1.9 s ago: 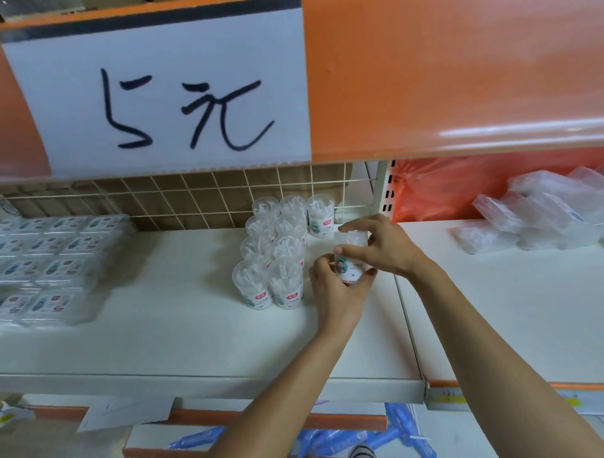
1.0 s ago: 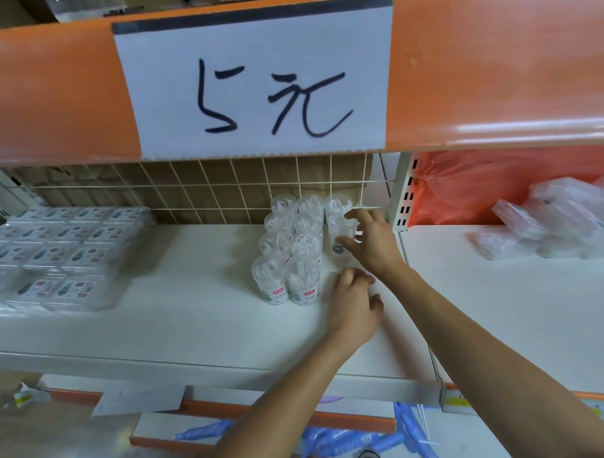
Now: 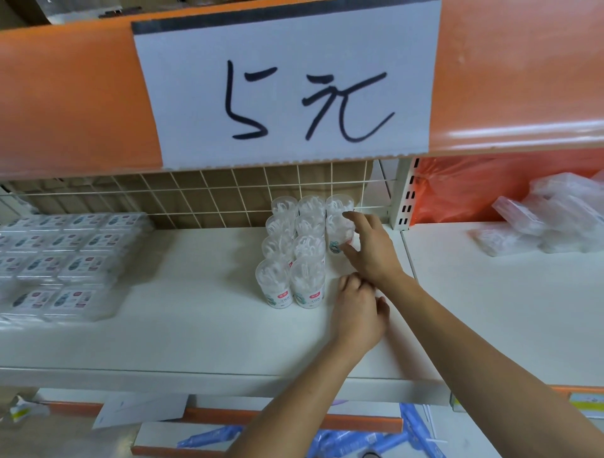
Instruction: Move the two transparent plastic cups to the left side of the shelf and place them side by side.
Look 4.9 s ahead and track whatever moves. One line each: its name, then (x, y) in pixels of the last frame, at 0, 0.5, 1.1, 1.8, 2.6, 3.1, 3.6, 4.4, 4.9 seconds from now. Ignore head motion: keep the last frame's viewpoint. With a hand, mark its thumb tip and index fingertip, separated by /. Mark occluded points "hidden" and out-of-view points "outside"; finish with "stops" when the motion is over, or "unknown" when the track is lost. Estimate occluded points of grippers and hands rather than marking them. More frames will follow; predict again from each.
clear plastic cup with label: hidden outside outside outside outside outside (500, 204) (385, 299) (361, 317)
clear plastic cup with label: hidden hidden hidden hidden hidden outside outside (450, 292) (371, 278)
left hand: (374, 302)/(371, 298) (381, 292)/(383, 275) (555, 241)/(541, 225) outside outside outside (512, 232)/(481, 197) (375, 327)/(373, 291) (350, 340)/(352, 302)
right hand: (344, 245)/(345, 215) (391, 256)/(400, 234) (555, 253)/(560, 229) outside outside outside (577, 222)/(577, 191) (419, 284)/(418, 260) (362, 267)/(360, 234)

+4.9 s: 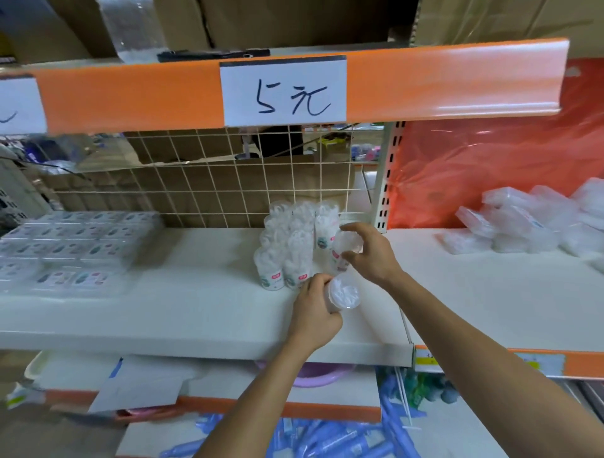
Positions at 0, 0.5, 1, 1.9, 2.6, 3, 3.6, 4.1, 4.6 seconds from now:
clear plastic cup with label: (341, 295) (341, 292) (342, 294) (342, 292) (341, 282) (336, 285) (337, 271) (339, 270) (327, 267)
clear plastic cup with label: (345, 250) (334, 253) (336, 253) (326, 250) stops
left hand: (331, 313)/(334, 282) (334, 313)/(334, 280) (333, 313)/(334, 280) (333, 312)/(332, 280) (339, 306)/(329, 277) (352, 304)/(323, 281) (344, 295)/(327, 271) (329, 297)/(323, 282) (319, 292)/(321, 287)
right hand: (343, 254)/(342, 227) (343, 260)/(332, 242) (340, 258)/(333, 237) (331, 257)/(332, 236) (344, 250)/(342, 233) (324, 255)/(341, 257) (333, 266)/(327, 248) (341, 278)/(330, 247) (329, 280)/(323, 252)

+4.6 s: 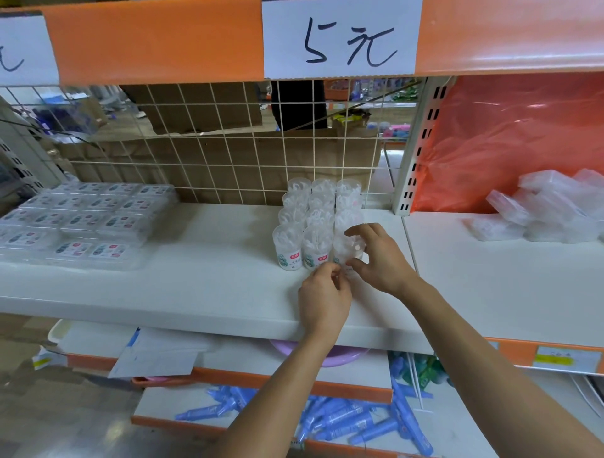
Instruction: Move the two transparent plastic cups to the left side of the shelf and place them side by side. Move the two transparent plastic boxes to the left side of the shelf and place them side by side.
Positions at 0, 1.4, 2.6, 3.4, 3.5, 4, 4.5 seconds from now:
clear plastic box with label: hidden (575, 209) (586, 203) (517, 214) (503, 218) (383, 236) (226, 296)
clear plastic box with label: hidden outside outside outside outside (489, 237) (278, 314)
left hand: (340, 274)/(341, 270) (422, 276)/(425, 268) (584, 237)/(584, 214) (531, 237)/(492, 204) (513, 242)/(478, 210) (409, 261)/(368, 229) (234, 327)/(193, 292)
right hand: (350, 262)/(345, 233) (448, 281)/(441, 255) outside/(598, 194) (582, 231)/(594, 199) (566, 237)/(575, 204) (456, 257)/(469, 217) (283, 321)/(288, 278)

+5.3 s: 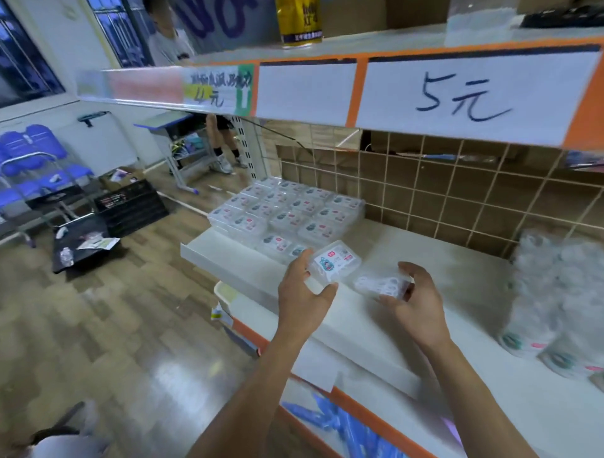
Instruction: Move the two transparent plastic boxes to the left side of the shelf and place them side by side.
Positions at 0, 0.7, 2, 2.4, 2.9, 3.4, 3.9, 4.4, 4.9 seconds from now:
clear plastic box with label: (334, 263) (309, 259) (309, 259) hidden hidden hidden hidden hidden hidden
clear plastic box with label: (381, 284) (335, 269) (308, 261) (295, 258) (300, 249) (300, 248) (301, 247) (301, 247) hidden
left hand: (332, 283)/(310, 246) (259, 243)/(266, 226) (264, 241)/(265, 228) (289, 259)/(295, 237) (274, 246)/(280, 237) (272, 248)/(276, 237) (294, 259)/(302, 252) (433, 354)/(443, 346) outside
right hand: (383, 293)/(396, 263) (346, 284)/(357, 262) (336, 261)/(329, 266) (322, 252)/(322, 256) (304, 265)/(321, 240) (302, 259)/(322, 240) (318, 281)/(338, 264) (435, 381)/(458, 355) outside

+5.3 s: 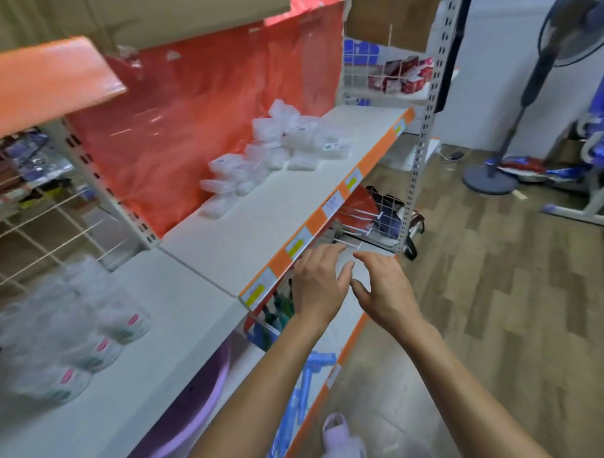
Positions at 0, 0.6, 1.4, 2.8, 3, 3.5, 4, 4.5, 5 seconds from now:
clear plastic box with label: (303, 161) (303, 161) (303, 161) (302, 155) (297, 161) (300, 168) (284, 179) (242, 226) (179, 330)
clear plastic box with label: (334, 149) (334, 149) (334, 149) (330, 153) (328, 156) (327, 158) (314, 169) (277, 202) (217, 281)
left hand: (349, 261)/(341, 248) (347, 178)/(341, 169) (320, 167)/(302, 152) (309, 153)/(293, 141) (301, 156)/(285, 146) (313, 172)/(290, 158) (293, 182)/(272, 171) (255, 232)/(227, 225) (202, 336)/(157, 338)
right hand: (351, 278)/(353, 252) (351, 193)/(352, 179) (338, 156)/(339, 141) (338, 159)/(328, 142) (336, 160)/(326, 146) (335, 161)/(327, 150) (321, 173)/(310, 160) (289, 208)/(271, 191) (239, 288)/(210, 265)

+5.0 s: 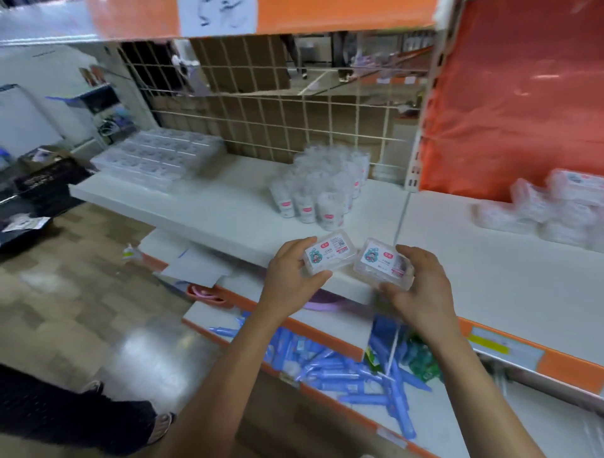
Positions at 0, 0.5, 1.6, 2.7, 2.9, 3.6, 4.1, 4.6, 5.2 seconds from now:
clear plastic box with label: (329, 253) (228, 248) (112, 189) (94, 179) (96, 178) (97, 177) (98, 177) (98, 177) (89, 173)
clear plastic box with label: (384, 263) (274, 243) (144, 188) (110, 186) (109, 186) (112, 183) stops
left hand: (328, 274)/(316, 240) (229, 263)/(212, 239) (109, 194)/(110, 187) (76, 184)/(95, 174) (82, 178)/(94, 172) (97, 175)/(95, 167) (99, 172)/(95, 167) (98, 172)/(94, 166) (85, 167)/(85, 166)
right hand: (388, 287)/(397, 247) (277, 260)/(279, 228) (142, 197)/(149, 179) (109, 193)/(118, 179) (108, 194)/(117, 181) (114, 198)/(117, 183) (116, 194)/(118, 183) stops

